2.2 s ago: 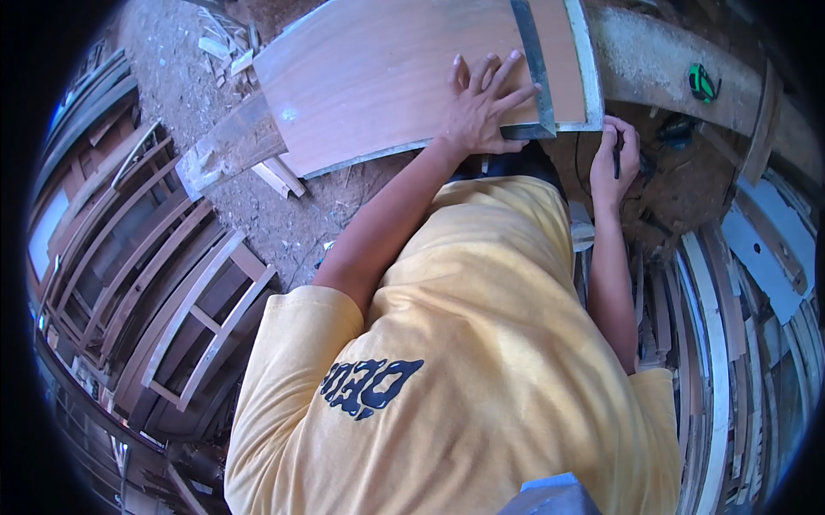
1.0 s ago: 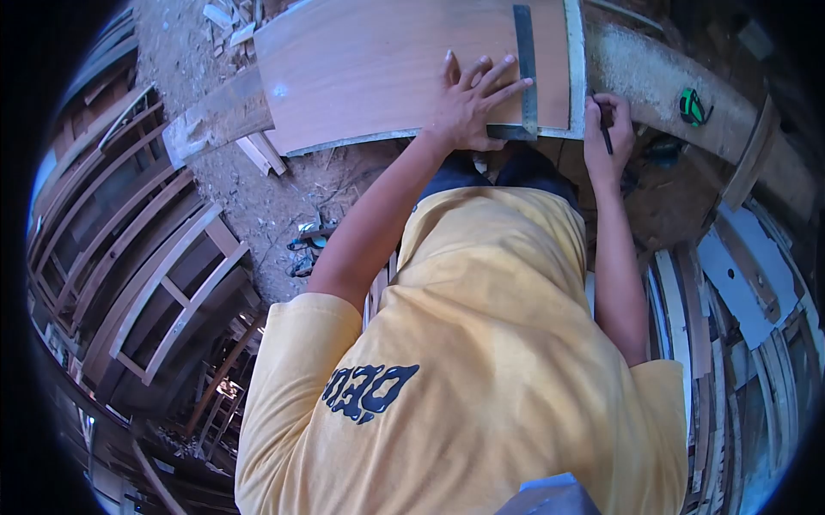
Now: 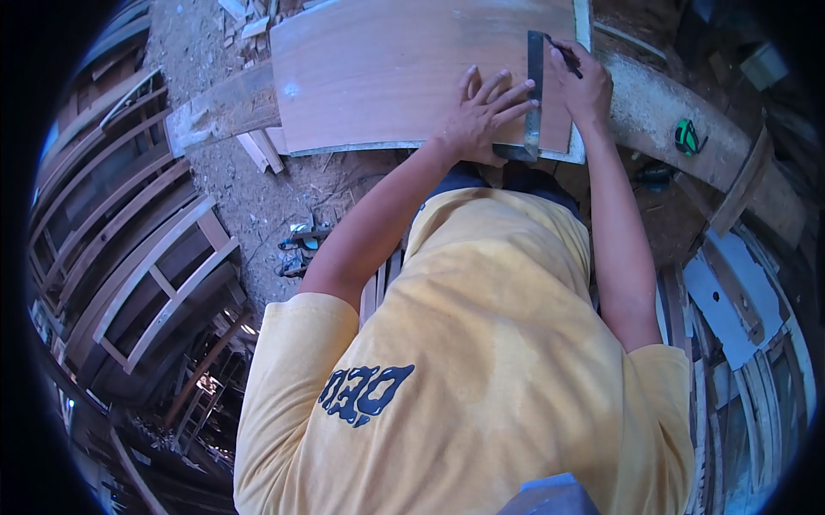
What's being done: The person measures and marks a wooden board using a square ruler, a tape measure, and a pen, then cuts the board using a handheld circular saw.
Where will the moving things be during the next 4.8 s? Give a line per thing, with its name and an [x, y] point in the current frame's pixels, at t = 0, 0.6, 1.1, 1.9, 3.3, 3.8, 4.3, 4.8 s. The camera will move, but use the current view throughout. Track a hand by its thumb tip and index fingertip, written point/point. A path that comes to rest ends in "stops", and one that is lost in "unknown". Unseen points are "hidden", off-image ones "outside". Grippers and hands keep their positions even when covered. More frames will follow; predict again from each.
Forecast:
metal try square: [534, 100] [534, 100] [534, 101] [576, 88] [502, 13] [501, 15] [515, 15] [515, 20]
black pen: [565, 57] [560, 108] [571, 178] [627, 144] [601, 107] [595, 106] stops
left hand: [501, 162]/[537, 105] [501, 161]/[536, 104] [501, 161]/[537, 111] [522, 122]/[536, 105] outside outside outside outside
right hand: [554, 51]/[557, 41] [550, 102]/[551, 94] [558, 170]/[558, 165] [618, 128]/[615, 114] [594, 96]/[600, 89] stops

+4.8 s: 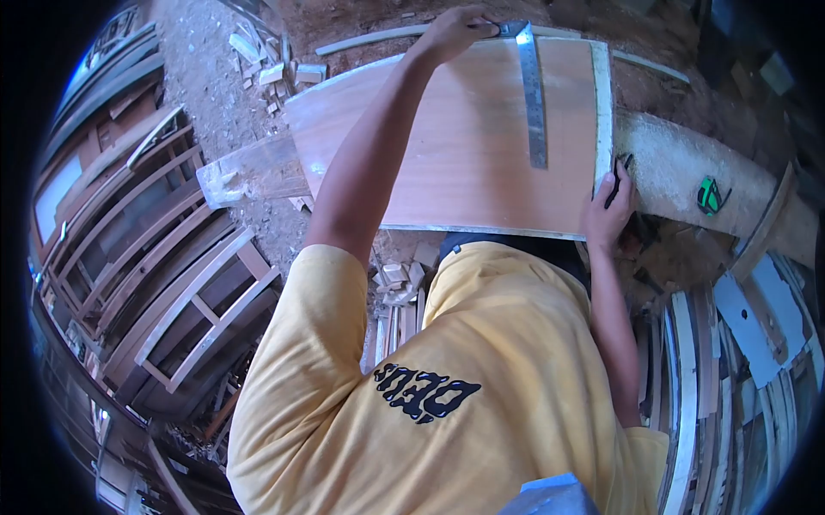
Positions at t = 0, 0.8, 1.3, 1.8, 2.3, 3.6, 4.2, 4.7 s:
metal try square: [532, 85] [552, 87] [553, 89] [555, 92] [521, 81] [454, 156] [685, 179] [673, 178]
black pen: [615, 184] [615, 184] [615, 183] [614, 183] [635, 197] hidden hidden hidden
green and black tape measure: [709, 196] [709, 196] [709, 196] [709, 196] [709, 196] [710, 197] [700, 302] [583, 258]
left hand: [496, 31]/[496, 18] [513, 27]/[512, 21] [513, 27]/[511, 19] [520, 26]/[518, 18] [469, 34]/[471, 27] [437, 209]/[414, 202] [660, 196]/[658, 168] [563, 251]/[562, 231]
right hand: [609, 175]/[617, 164] [607, 174]/[615, 162] [607, 174]/[615, 163] [608, 174]/[616, 163] [629, 187]/[634, 173] [697, 199]/[727, 193] [717, 302]/[712, 285] [565, 265]/[583, 247]

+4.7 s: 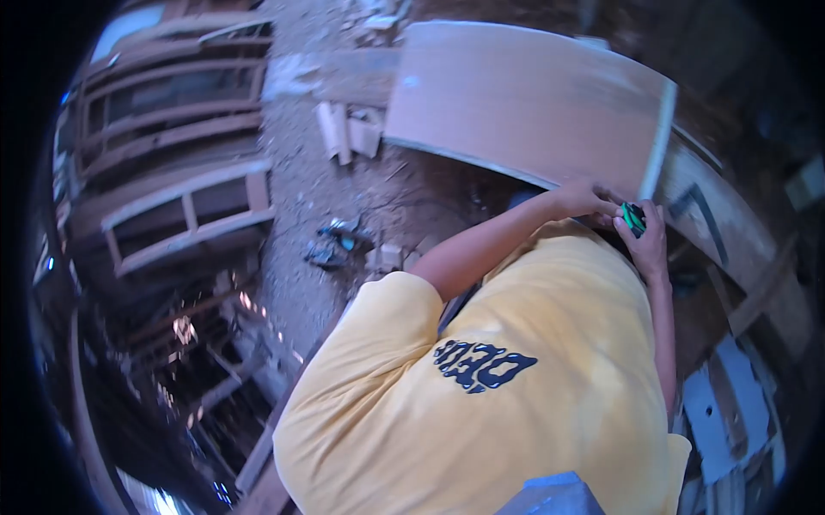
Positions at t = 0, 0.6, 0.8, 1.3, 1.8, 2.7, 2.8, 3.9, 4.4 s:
black pen: hidden hidden hidden hidden hidden [687, 92] [685, 91] [703, 75] [670, 96]
green and black tape measure: [633, 218] [653, 218] [663, 223] [665, 226] [670, 222] [683, 107] [681, 108] [681, 81] [695, 127]
left hand: [617, 208]/[614, 202] [379, 130]/[377, 130] [387, 124]/[386, 124] [385, 125]/[385, 124] [387, 127]/[388, 130] [400, 39]/[403, 39] [399, 39]/[401, 40] [424, 32]/[409, 31] [428, 33]/[405, 34]
right hand: [617, 220]/[633, 212] [644, 218]/[656, 213] [650, 220]/[666, 219] [655, 223]/[669, 217] [660, 223]/[673, 215] [674, 85]/[692, 93] [671, 86]/[689, 93] [706, 60]/[685, 58] [647, 81]/[652, 81]

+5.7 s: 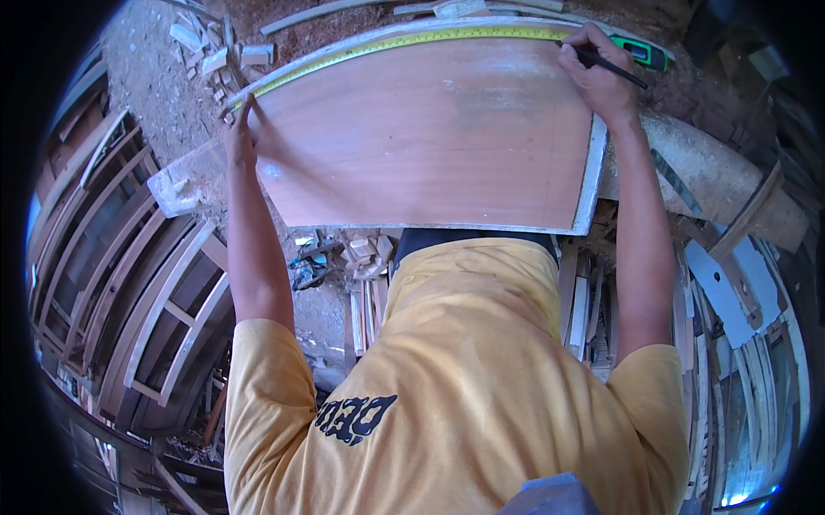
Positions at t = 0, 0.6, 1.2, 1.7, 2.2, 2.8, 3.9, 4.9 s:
metal try square: [668, 175] [668, 175] [668, 175] [668, 175] [674, 193] [534, 86] [541, 82] [545, 90]
black pen: [603, 64] [645, 109] [648, 120] [701, 192] [637, 199] [559, 214] [531, 191] [534, 189]
green and black tape measure: [639, 53] [617, 57] [589, 64] [700, 161] [706, 172] stops
left hand: [251, 98]/[233, 106] [250, 97]/[233, 106] [218, 97]/[222, 91] [571, 157]/[573, 141] [528, 167]/[525, 154] [511, 27]/[497, 13] [544, 84]/[544, 43] [540, 103]/[546, 41]
right hand: [560, 46]/[571, 43] [605, 48]/[617, 40] [621, 75]/[645, 61] [695, 160]/[716, 163] [637, 179]/[648, 193] [566, 188]/[581, 178] [534, 171]/[536, 147] [536, 168]/[540, 147]

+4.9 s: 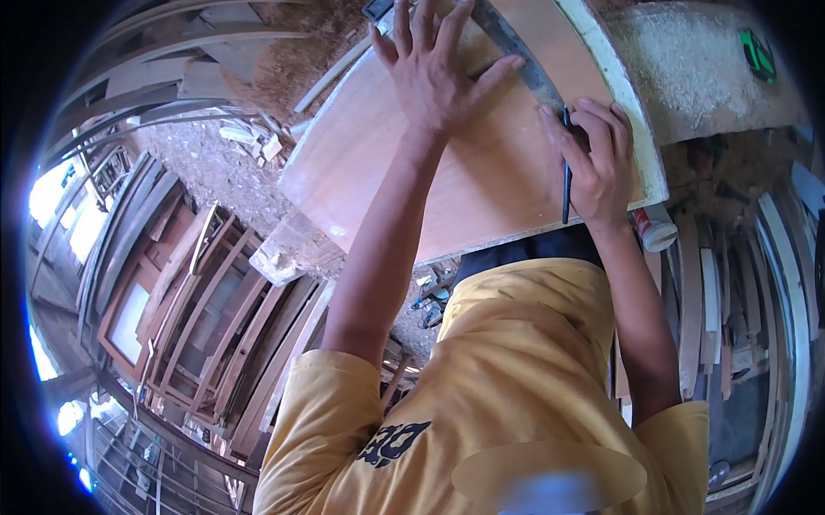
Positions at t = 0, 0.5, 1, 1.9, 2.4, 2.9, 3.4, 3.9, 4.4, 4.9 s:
metal try square: [513, 45] [511, 46] [508, 46] [498, 33] [498, 35] [492, 43] [495, 46] [497, 43] [490, 36] [491, 40]

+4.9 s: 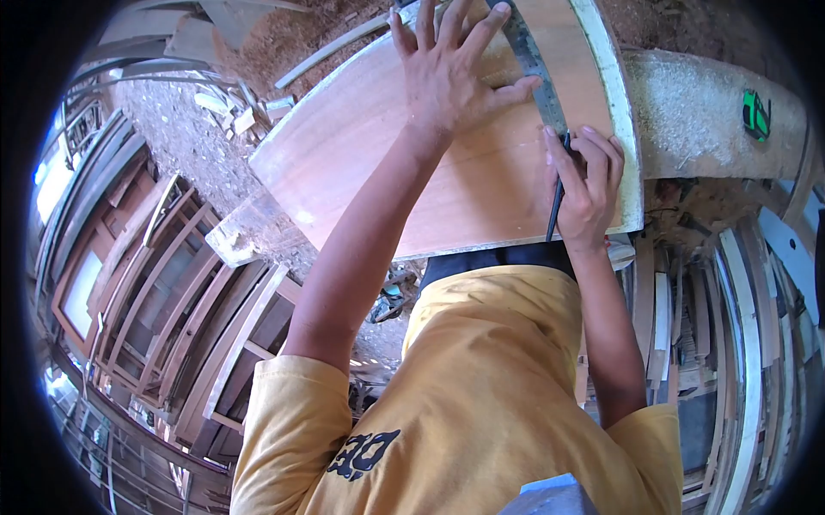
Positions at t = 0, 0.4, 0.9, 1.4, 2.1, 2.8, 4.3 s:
metal try square: [530, 59] [528, 58] [528, 61] [523, 49] [521, 49] [523, 49] [260, 198]
black pen: [559, 187] [626, 176] [623, 152] [602, 57] [564, 50] hidden hidden
left hand: [539, 81]/[504, 5] [537, 84]/[500, 4] [539, 87]/[503, 3] [545, 94]/[501, 1] [544, 98]/[500, 0] [538, 98]/outside [282, 227]/[287, 225]
right hand: [558, 160]/[549, 133] [586, 125]/[589, 109] [588, 132]/[590, 124] [563, 44]/[564, 35] [545, 41]/[534, 22] outside unknown

